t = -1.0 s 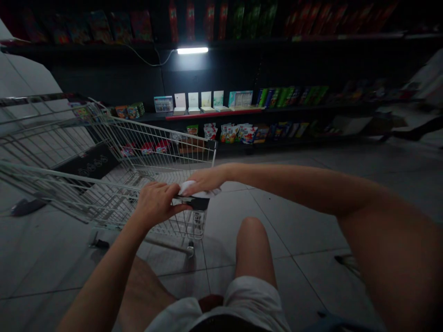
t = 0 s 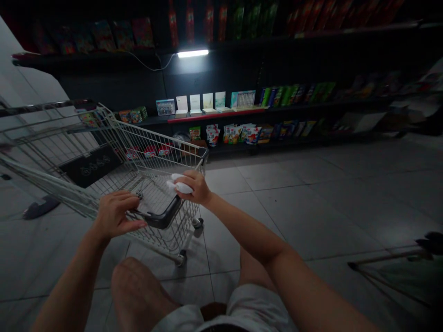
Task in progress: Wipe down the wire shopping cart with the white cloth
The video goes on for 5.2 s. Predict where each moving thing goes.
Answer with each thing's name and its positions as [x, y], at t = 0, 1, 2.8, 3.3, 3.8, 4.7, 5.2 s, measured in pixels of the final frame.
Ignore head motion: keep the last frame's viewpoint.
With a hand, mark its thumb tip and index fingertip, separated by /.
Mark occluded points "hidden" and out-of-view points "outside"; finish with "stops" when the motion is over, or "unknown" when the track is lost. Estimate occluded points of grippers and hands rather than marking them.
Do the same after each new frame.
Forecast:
wire shopping cart: [118, 171] [123, 170] [125, 171] [126, 168] [129, 170] stops
white cloth: [179, 185] [192, 169] hidden [179, 224] [185, 206] [201, 164] [182, 162]
left hand: [148, 218]/[133, 214] [167, 197]/[157, 197] [166, 195]/[157, 196] [166, 194]/[157, 196] [165, 198]/[155, 200] [145, 209]/[131, 212] [139, 213]/[126, 216]
right hand: [176, 188]/[176, 181] [186, 181]/[186, 172] unknown

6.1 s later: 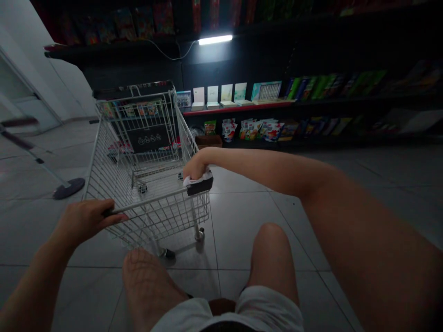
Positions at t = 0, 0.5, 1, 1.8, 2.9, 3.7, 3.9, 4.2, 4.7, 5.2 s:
wire shopping cart: [149, 168] [149, 165] [162, 155] [172, 156] [167, 161] stops
white cloth: [195, 179] [204, 166] [198, 206] [202, 209] [193, 154] [192, 174] [180, 207] [189, 211] [191, 213] [186, 215]
left hand: [123, 214]/[106, 218] [169, 199]/[159, 184] [195, 206]/[179, 198] [185, 196]/[170, 201] [180, 201]/[164, 208] [168, 213]/[151, 213] [175, 205]/[160, 202] [168, 198]/[161, 198] [167, 196]/[163, 195] [165, 199]/[162, 197]
right hand: [193, 182]/[189, 181] [207, 163]/[201, 153] [191, 218]/[199, 201] [196, 212]/[193, 203] [193, 163]/[186, 162] [189, 181]/[190, 170] [179, 213]/[174, 203] [191, 221]/[187, 212] [187, 207]/[190, 199] [183, 217]/[191, 205]

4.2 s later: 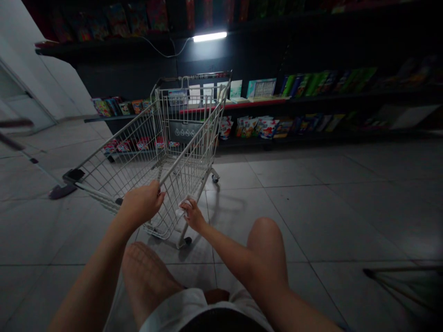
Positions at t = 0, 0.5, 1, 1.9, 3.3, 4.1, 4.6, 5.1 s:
wire shopping cart: [164, 159] [164, 158] [162, 156] [159, 159] [157, 158] [157, 160] [162, 164] [178, 157]
white cloth: [185, 207] [187, 208] [182, 210] [187, 168] [168, 191] [170, 181] [168, 173] hidden
left hand: [163, 193]/[156, 193] [161, 190]/[158, 191] [159, 194]/[157, 192] [158, 194]/[156, 193] [157, 202]/[147, 208] [145, 211]/[133, 218] [131, 217]/[116, 225] [124, 210]/[108, 216]
right hand: [187, 216]/[183, 207] [183, 202]/[186, 195] [179, 212]/[187, 201] [183, 182]/[185, 163] [150, 174]/[150, 173] [161, 143]/[157, 148] [162, 165]/[164, 166] unknown

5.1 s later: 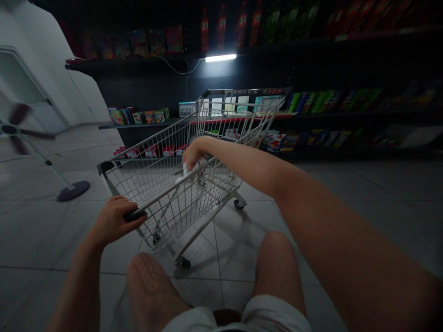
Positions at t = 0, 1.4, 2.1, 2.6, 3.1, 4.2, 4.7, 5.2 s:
wire shopping cart: [197, 168] [220, 170] [217, 171] [214, 171] [208, 169] [208, 169] [207, 170] [206, 174]
white cloth: hidden [225, 169] [205, 224] [221, 155] [220, 158] [212, 171] [220, 160] hidden
left hand: [145, 217]/[129, 222] [187, 190]/[178, 196] [178, 187]/[171, 191] [176, 186]/[168, 190] [171, 185]/[165, 190] [196, 172]/[186, 180] [189, 177]/[178, 186] [184, 179]/[174, 188]

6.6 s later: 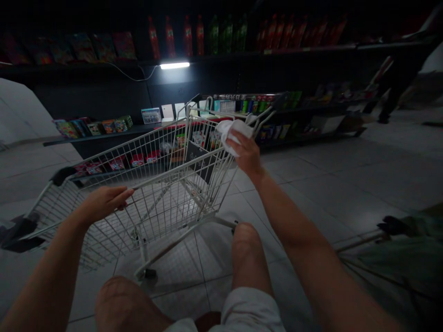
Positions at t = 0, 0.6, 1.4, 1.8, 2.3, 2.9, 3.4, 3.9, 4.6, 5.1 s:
wire shopping cart: [152, 183] [154, 179] [153, 177] [152, 176] [145, 180] [131, 193] [127, 196] [125, 195] stops
white cloth: [233, 134] [246, 129] [233, 174] [207, 202] [186, 224] [204, 212] [219, 139] [247, 111] [230, 134] [212, 150]
left hand: [133, 193]/[125, 205] [167, 176]/[159, 170] [174, 170]/[165, 173] [166, 172]/[157, 177] [162, 174]/[152, 178] [154, 184]/[143, 187] [144, 192]/[132, 198] [139, 197]/[126, 203] [136, 196]/[121, 205] [95, 195]/[92, 186]
right hand: [233, 148]/[223, 140] [237, 147]/[231, 135] [226, 178]/[228, 170] [203, 211]/[204, 198] [188, 216]/[189, 218] [204, 204]/[205, 202] [211, 152]/[207, 136] [236, 131]/[238, 113] [232, 144]/[235, 136] [214, 163]/[217, 152]

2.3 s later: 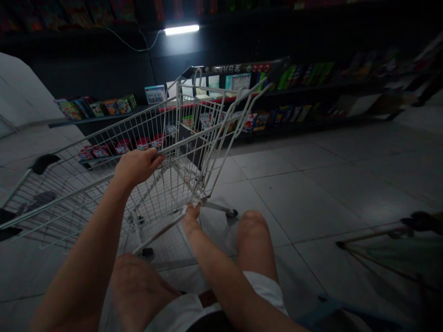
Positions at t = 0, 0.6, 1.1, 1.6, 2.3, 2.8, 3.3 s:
wire shopping cart: [145, 164] [131, 178] [126, 180] [123, 180] [122, 180] [123, 177] [85, 181]
white cloth: [190, 210] [209, 199] [230, 116] [269, 78] [245, 110] [222, 129] [137, 119]
left hand: [164, 158]/[154, 162] [154, 168]/[143, 172] [144, 177]/[132, 183] [138, 182]/[125, 189] [135, 181]/[120, 190] [90, 179]/[88, 169] [105, 166]/[113, 172]
right hand: [192, 202]/[193, 204] [210, 190]/[211, 188] [220, 132]/[216, 112] [252, 106]/[258, 81] [246, 122]/[251, 111] [224, 145]/[229, 131] [148, 130]/[136, 120]

